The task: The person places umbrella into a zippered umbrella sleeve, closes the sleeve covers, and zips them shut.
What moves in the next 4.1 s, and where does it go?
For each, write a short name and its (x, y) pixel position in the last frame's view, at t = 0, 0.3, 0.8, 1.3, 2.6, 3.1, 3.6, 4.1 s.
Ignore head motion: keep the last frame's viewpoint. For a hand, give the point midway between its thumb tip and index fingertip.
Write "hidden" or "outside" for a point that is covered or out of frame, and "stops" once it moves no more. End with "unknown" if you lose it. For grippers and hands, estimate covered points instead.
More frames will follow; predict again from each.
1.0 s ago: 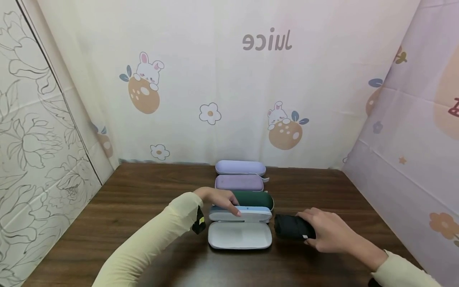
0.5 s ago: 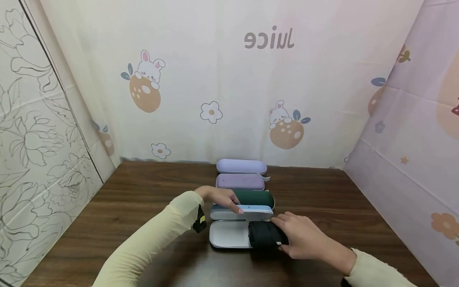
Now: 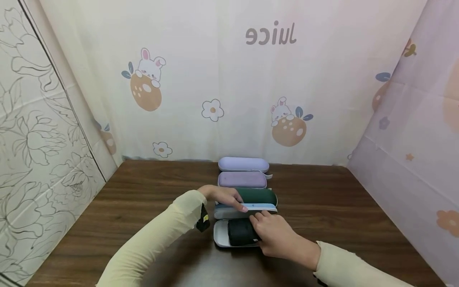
left hand: (253, 210) (254, 211) (254, 212) (254, 213) (255, 234) (251, 223) (242, 219) (231, 221)

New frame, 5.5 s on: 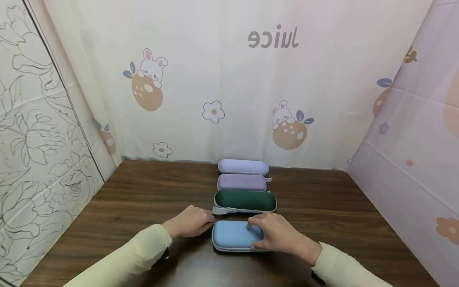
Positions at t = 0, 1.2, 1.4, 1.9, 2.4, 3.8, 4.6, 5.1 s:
light blue zippered umbrella case: (243, 236) (243, 238) (242, 240) (243, 244) (241, 250) (242, 241) (243, 237) (245, 234)
left hand: (219, 227) (216, 242) (227, 250) (228, 251) (224, 247) (211, 241) (209, 239) (211, 248)
right hand: (257, 241) (253, 241) (251, 242) (248, 233) (247, 243) (256, 240) (260, 238) (259, 236)

